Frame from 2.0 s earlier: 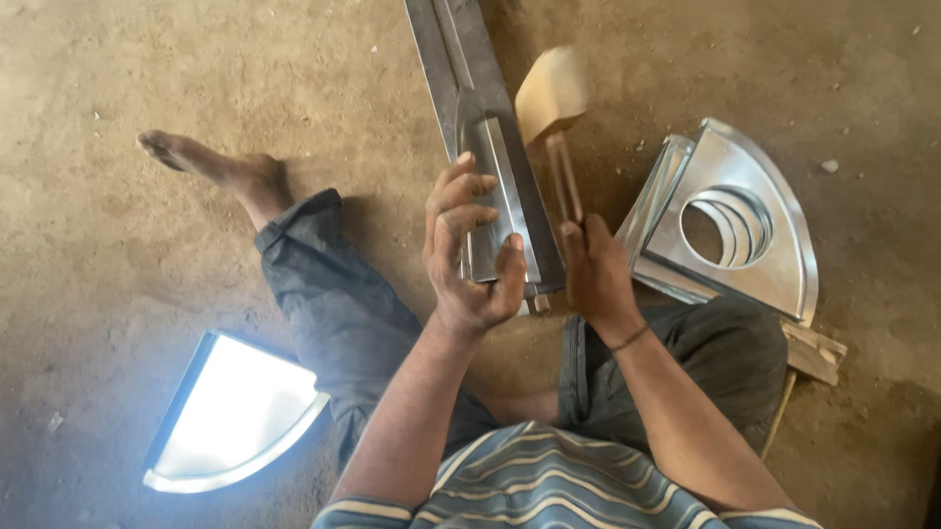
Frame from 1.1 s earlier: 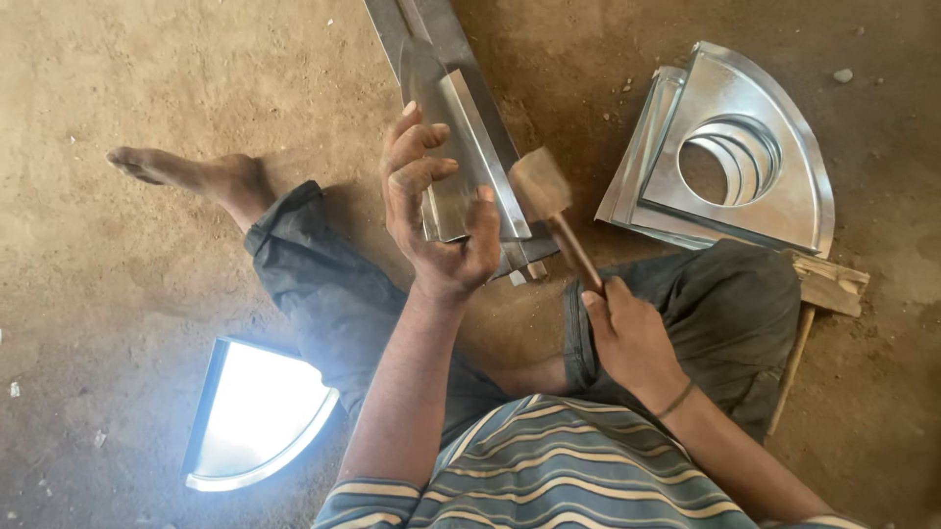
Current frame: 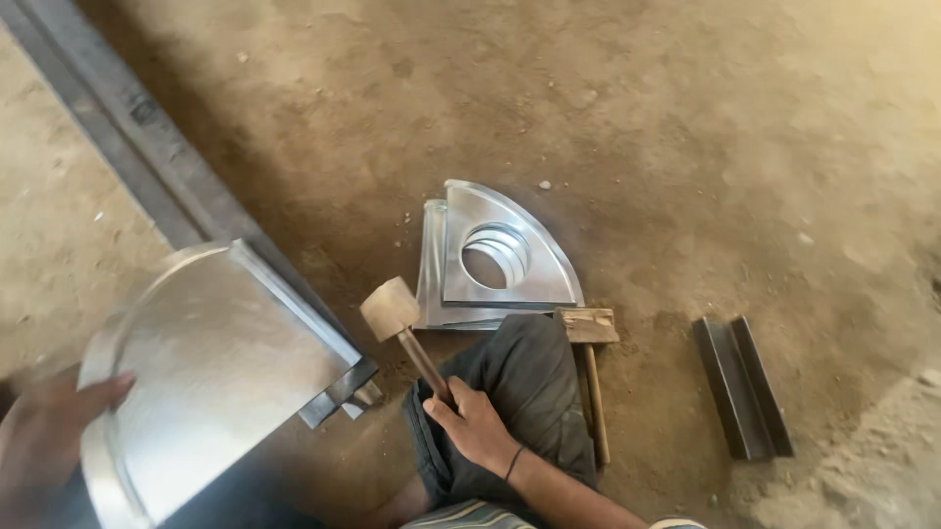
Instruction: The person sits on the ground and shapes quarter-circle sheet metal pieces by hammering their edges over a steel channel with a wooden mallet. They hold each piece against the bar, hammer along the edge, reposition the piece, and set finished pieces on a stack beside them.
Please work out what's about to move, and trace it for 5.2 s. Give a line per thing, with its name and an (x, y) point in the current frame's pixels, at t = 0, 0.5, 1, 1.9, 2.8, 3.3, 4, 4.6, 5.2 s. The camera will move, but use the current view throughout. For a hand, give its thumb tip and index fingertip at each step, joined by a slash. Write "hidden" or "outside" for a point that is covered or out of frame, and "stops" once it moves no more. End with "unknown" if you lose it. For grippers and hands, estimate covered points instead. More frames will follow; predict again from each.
wooden mallet: (401, 329) (395, 331) (287, 238) (387, 327) (403, 348) (408, 384) (393, 387) (401, 385) (401, 385)
solid quarter-circle metal sheet: (213, 375) (196, 308) (210, 287) (249, 302) (244, 309) outside outside stops
quarter-circle metal sheet with round hole: (503, 253) (503, 253) (503, 253) (503, 253) (503, 253) (503, 253) (503, 253) (506, 249) (300, 320)
left hand: (126, 367)/(131, 362) (263, 376)/(246, 382) (281, 369)/(223, 351) (290, 357)/(232, 341) (252, 379)/(234, 378) outside outside (239, 480)/(217, 497) (202, 462)/(221, 391)
right hand: (429, 402)/(445, 406) (410, 406)/(423, 410) (306, 321)/(326, 321) (399, 405)/(415, 405) (425, 432)/(446, 433) (417, 439)/(443, 428) (411, 436)/(426, 419) (430, 295)/(459, 284) (359, 409)/(362, 365)

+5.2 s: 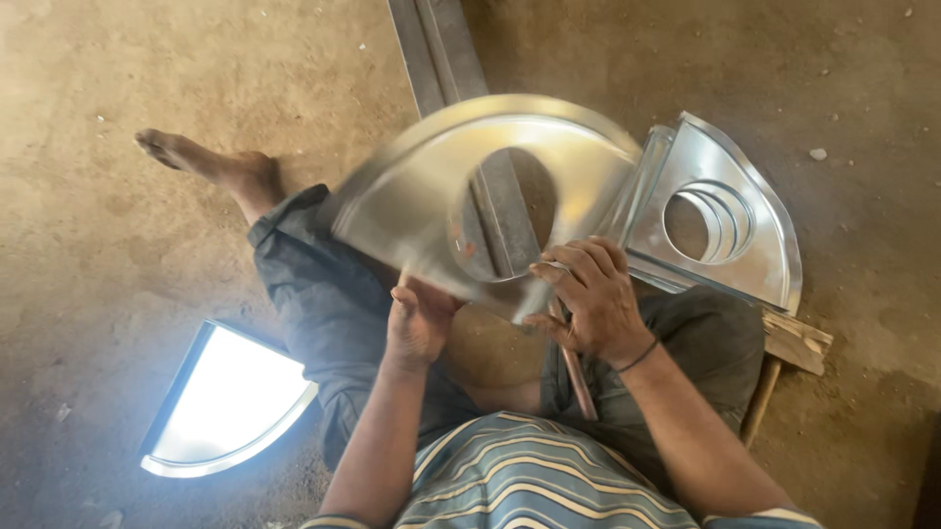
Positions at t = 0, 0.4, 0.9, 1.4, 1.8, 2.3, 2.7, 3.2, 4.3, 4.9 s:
wooden mallet: (573, 367) (554, 301) (613, 190) (566, 109) (480, 77) (657, 93) (663, 209) (562, 240) (558, 137) (505, 108)
quarter-circle metal sheet with round hole: (493, 203) (390, 214) (423, 191) (460, 165) (459, 162) (455, 174) (450, 179) (454, 179) (472, 207) (473, 202)
left hand: (402, 291)/(426, 238) (418, 268)/(403, 252) (466, 231)/(450, 225) (502, 219)/(485, 222) (496, 218)/(482, 221) (490, 218)/(480, 226) (491, 221)/(487, 229) (488, 234)/(480, 232) (514, 261)/(496, 247) (515, 254)/(502, 264)
right hand: (536, 310)/(553, 271) (558, 338)/(574, 328) (594, 300)/(585, 295) (569, 240)/(556, 240) (513, 175)/(522, 196) (596, 233)/(581, 243) (607, 318)/(596, 308) (577, 340)/(581, 353) (562, 241)/(558, 240) (534, 204)/(543, 221)

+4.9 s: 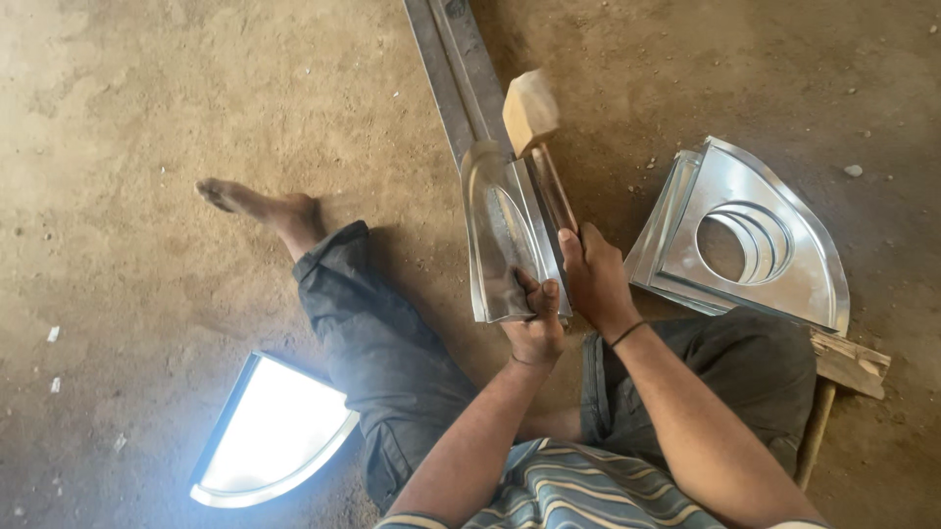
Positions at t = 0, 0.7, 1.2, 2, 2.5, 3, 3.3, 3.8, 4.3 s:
wooden mallet: (537, 144) (556, 185) (625, 284) (631, 299) (581, 261) (550, 134) (542, 202) (667, 178) (597, 281)
quarter-circle metal sheet with round hole: (509, 232) (510, 230) (506, 226) (497, 182) (483, 205) (479, 196) (475, 191) (474, 195) (479, 189)
left hand: (553, 281)/(540, 291) (554, 276)/(538, 287) (552, 269)/(537, 275) (510, 233)/(491, 183) (457, 209)/(480, 225) (456, 200)/(484, 221) (454, 200)/(484, 222) (443, 193)/(473, 214) (446, 179)/(476, 201)
right hand: (569, 233)/(577, 248) (581, 267)/(596, 283) (641, 378)/(642, 397) (646, 398)/(643, 407) (615, 351)/(620, 370) (575, 233)/(582, 259) (578, 275)/(590, 291) (643, 302)/(632, 326) (620, 365)/(623, 365)

